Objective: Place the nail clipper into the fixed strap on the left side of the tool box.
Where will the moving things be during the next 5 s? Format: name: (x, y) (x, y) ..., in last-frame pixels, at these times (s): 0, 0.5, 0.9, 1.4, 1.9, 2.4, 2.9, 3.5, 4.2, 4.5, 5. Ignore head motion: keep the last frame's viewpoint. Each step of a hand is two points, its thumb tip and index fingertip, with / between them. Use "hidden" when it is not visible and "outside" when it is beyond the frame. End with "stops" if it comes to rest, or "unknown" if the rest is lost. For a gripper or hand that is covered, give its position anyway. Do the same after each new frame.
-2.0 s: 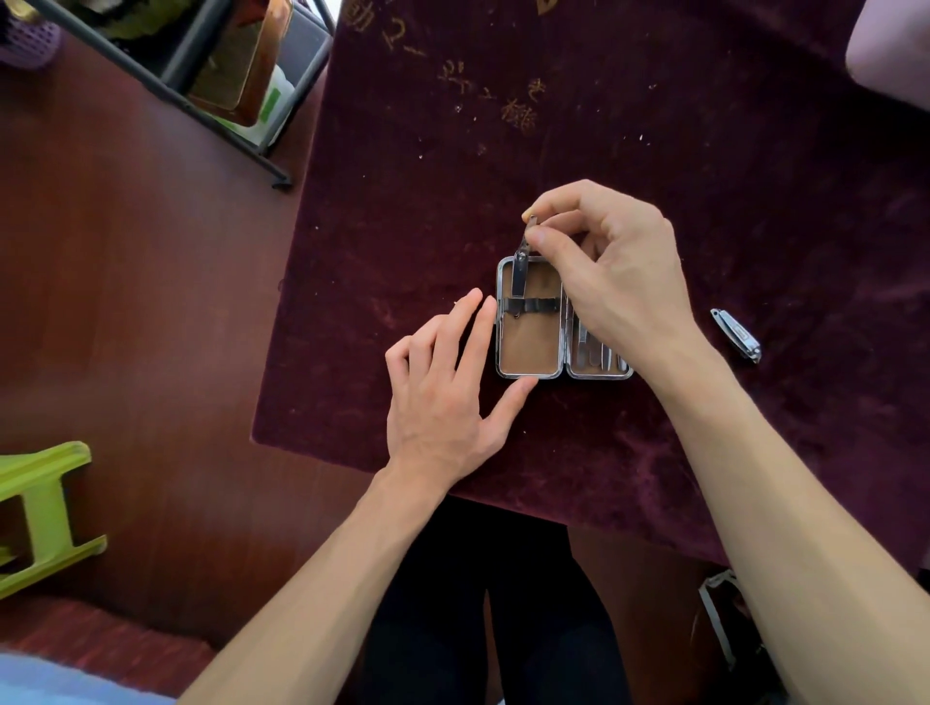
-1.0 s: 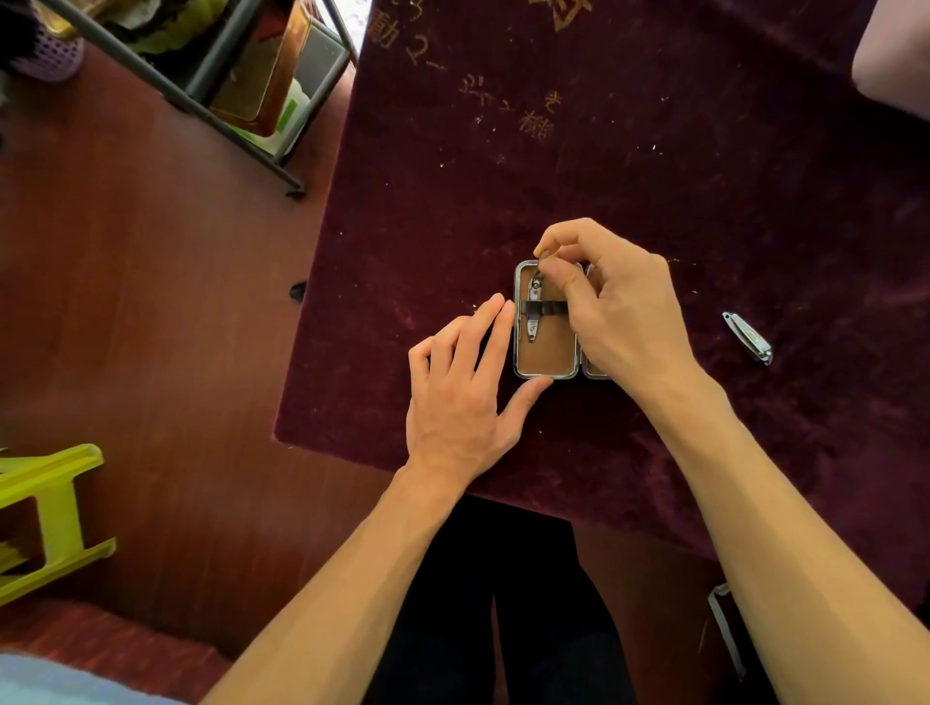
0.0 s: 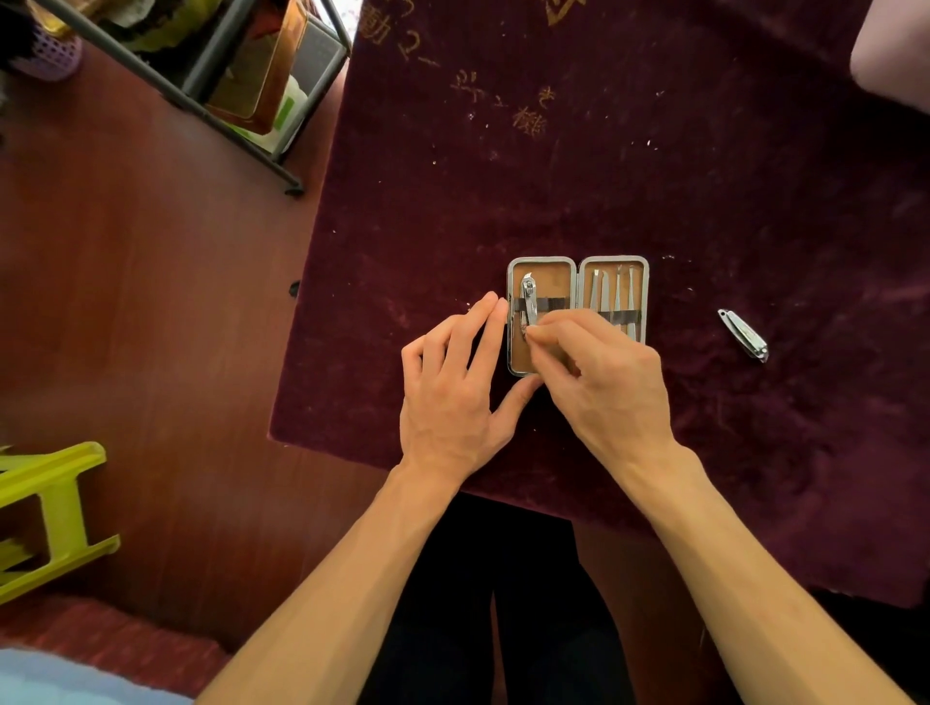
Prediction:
silver slanted nail clipper: (744, 334) (744, 334) (744, 334) (744, 334) (753, 341) (624, 373) (586, 412) (584, 406) (589, 367) (589, 341) (607, 265)
left hand: (527, 367)/(489, 305) (522, 367)/(489, 305) (516, 365)/(487, 304) (530, 369)/(486, 302) (534, 376)/(493, 300) (598, 378)/(621, 366) (563, 401)/(590, 415) (558, 399)/(584, 401) (554, 399)/(572, 388) (559, 375)/(574, 364) (554, 308)/(561, 294)
right hand: (544, 337)/(545, 338) (533, 332)/(544, 308) (527, 332)/(540, 307) (723, 344)/(752, 329) (745, 342)/(753, 329) (623, 381)/(622, 363) (601, 404)/(582, 391) (593, 398)/(582, 384) (585, 336)/(594, 330) (604, 308)/(605, 304) (634, 223)/(631, 217)

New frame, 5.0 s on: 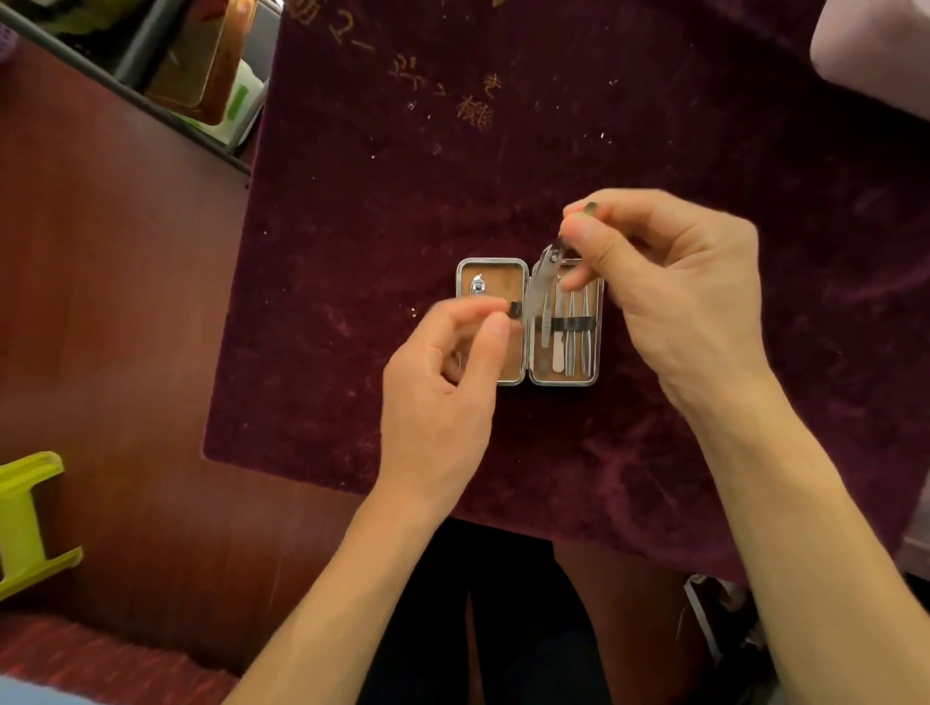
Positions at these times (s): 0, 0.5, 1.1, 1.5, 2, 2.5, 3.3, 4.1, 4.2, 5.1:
silver slanted nail clipper: (545, 272) (517, 271) (509, 278) (507, 302) (509, 303) (508, 303) (510, 308) (512, 310) (512, 310) (511, 297)
left hand: (495, 317)/(503, 301) (519, 388)/(486, 303) (517, 380)/(494, 302) (516, 379)/(501, 307) (515, 378)/(503, 310) (515, 378)/(501, 320) (505, 377)/(475, 328) (501, 374)/(486, 326) (503, 376)/(486, 327) (508, 377)/(488, 332)
right hand: (577, 223)/(575, 217) (529, 220)/(517, 211) (519, 231)/(507, 227) (515, 253)/(504, 245) (517, 261)/(510, 253) (522, 323)/(523, 311) (524, 350)/(521, 339) (516, 342)/(544, 298) (520, 338)/(543, 295) (515, 282)/(514, 301)

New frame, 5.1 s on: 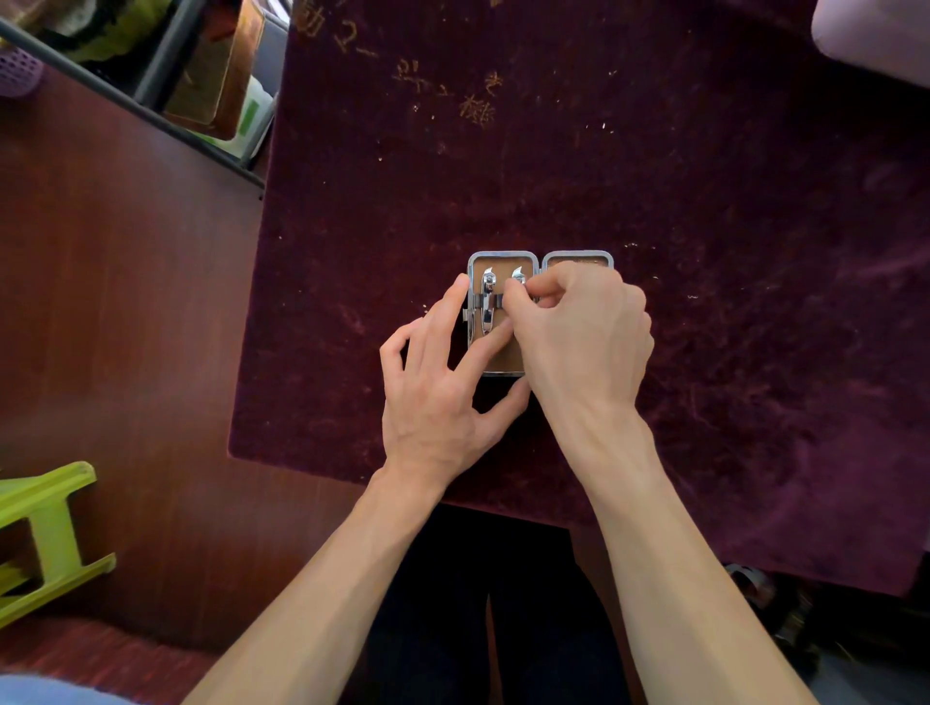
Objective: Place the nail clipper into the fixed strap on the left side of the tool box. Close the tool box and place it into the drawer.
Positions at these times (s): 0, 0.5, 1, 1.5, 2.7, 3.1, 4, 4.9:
brown manicure tool case: (530, 302) (530, 302) (541, 315) (555, 315) (543, 339) (541, 338) outside hidden
silver slanted nail clipper: (519, 288) (517, 289) (529, 304) (529, 304) hidden hidden hidden hidden
left hand: (520, 368)/(498, 324) (526, 371)/(493, 312) (460, 331)/(450, 298) (477, 315)/(489, 297) (507, 349)/(509, 307) (505, 345)/(504, 313) outside/(274, 676) outside
right hand: (522, 273)/(523, 292) (520, 270)/(525, 285) (621, 327)/(617, 311) (631, 326)/(627, 307) (573, 356)/(569, 317) (572, 350)/(568, 318) outside unknown

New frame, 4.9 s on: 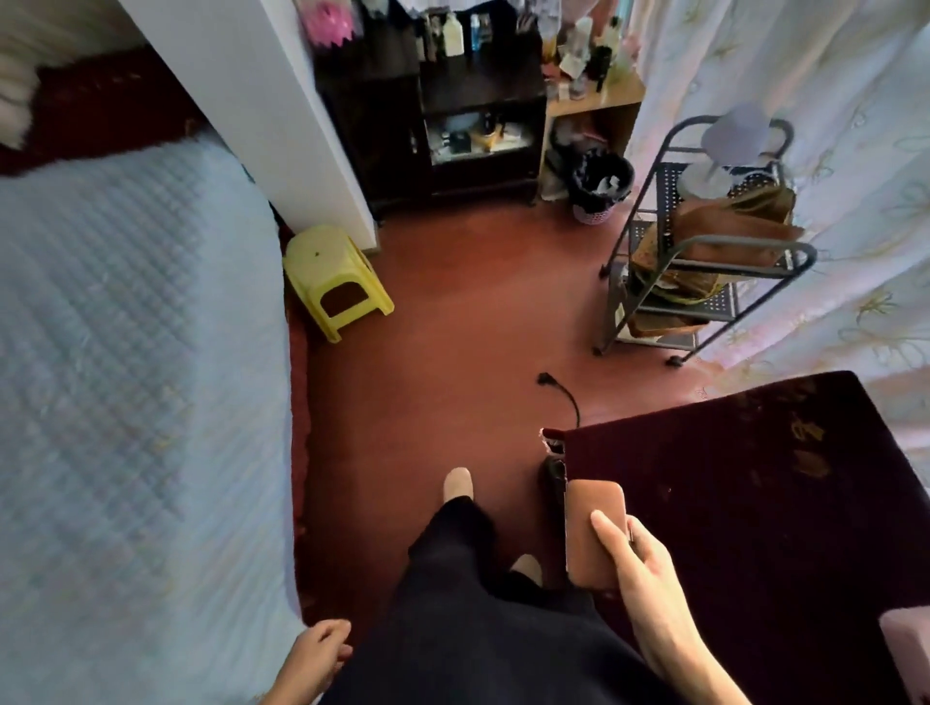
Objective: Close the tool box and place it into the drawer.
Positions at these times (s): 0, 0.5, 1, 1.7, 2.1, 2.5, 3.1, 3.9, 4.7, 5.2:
brown manicure tool case: (596, 532) (549, 389) (553, 276) (502, 147) (503, 110) (514, 78) (504, 43) (509, 123) (505, 180) (509, 185)
left hand: (343, 641)/(347, 646) (356, 441)/(362, 448) (377, 310)/(383, 319) (350, 234)/(354, 240) (378, 120)/(384, 129) (374, 144)/(379, 152) (396, 72)/(399, 77) (464, 127)/(468, 132) (470, 186)/(471, 184) (467, 183)/(469, 184)
right hand: (594, 522)/(583, 542) (527, 346)/(521, 373) (538, 221)/(531, 248) (476, 77)/(475, 111) (482, 38)/(480, 70) (500, 10)/(496, 33) outside/(485, 2) (501, 82)/(498, 95) (497, 157)/(497, 166) (500, 164)/(499, 174)

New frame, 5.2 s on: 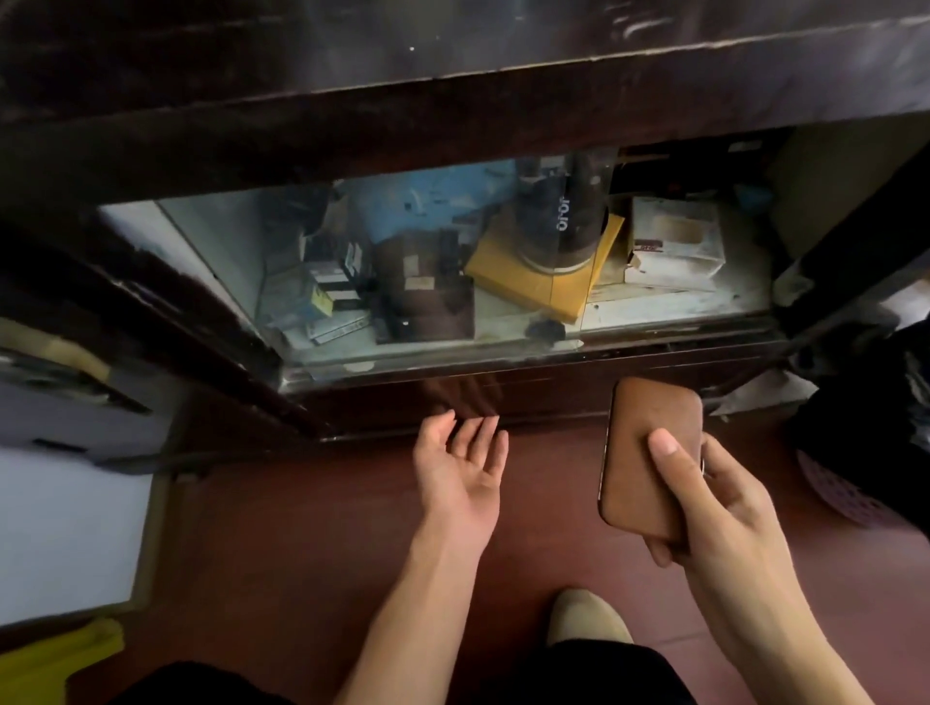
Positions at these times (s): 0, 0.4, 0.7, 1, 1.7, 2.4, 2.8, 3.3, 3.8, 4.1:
brown manicure tool case: (651, 459) (674, 486) (682, 485) (668, 414) (553, 437) (548, 446) (547, 450) (547, 450) (547, 450) hidden
dark wooden drawer: (538, 392) (532, 400) (544, 416) (537, 441) (552, 454) (552, 454) (552, 454) (552, 460) (537, 424) (538, 407)
left hand: (461, 415)/(467, 412) (459, 428)/(475, 419) (467, 465)/(478, 453) (436, 498)/(475, 484) (397, 519)/(483, 511) (396, 523)/(461, 510) unknown
right hand: (660, 439)/(646, 479) (700, 477)/(677, 515) (699, 473)/(674, 499) (681, 415)/(654, 387) (542, 423)/(527, 417) (549, 438)/(543, 413) unknown

